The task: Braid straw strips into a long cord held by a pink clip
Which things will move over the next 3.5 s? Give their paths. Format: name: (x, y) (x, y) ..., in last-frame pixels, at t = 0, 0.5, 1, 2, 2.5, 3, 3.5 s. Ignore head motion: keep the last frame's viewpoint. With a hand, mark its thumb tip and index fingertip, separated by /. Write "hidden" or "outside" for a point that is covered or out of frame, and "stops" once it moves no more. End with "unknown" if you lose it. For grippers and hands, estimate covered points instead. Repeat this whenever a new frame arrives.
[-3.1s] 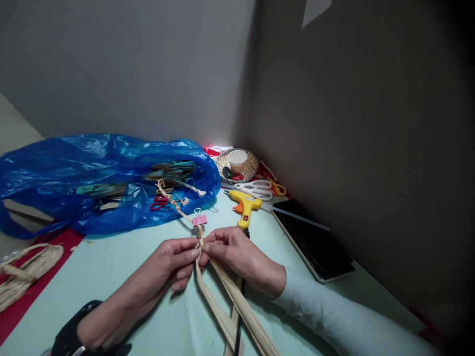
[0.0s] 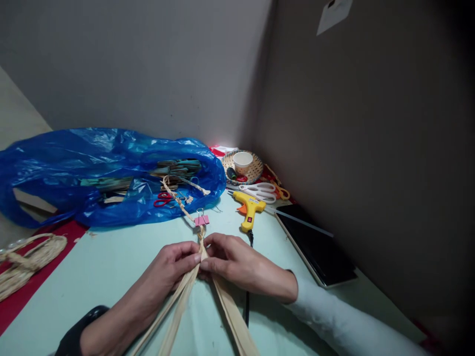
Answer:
left hand: (212, 255)/(208, 264) (208, 260)/(205, 264) (207, 257)/(204, 268) (205, 257)/(202, 271) (200, 256)/(198, 276) (195, 287)/(212, 272) (214, 256)/(207, 258)
right hand: (206, 259)/(202, 253) (205, 256)/(204, 253) (203, 259)/(200, 264) (202, 252)/(204, 263) (207, 255)/(205, 266) (204, 257)/(212, 274) (208, 258)/(198, 272)

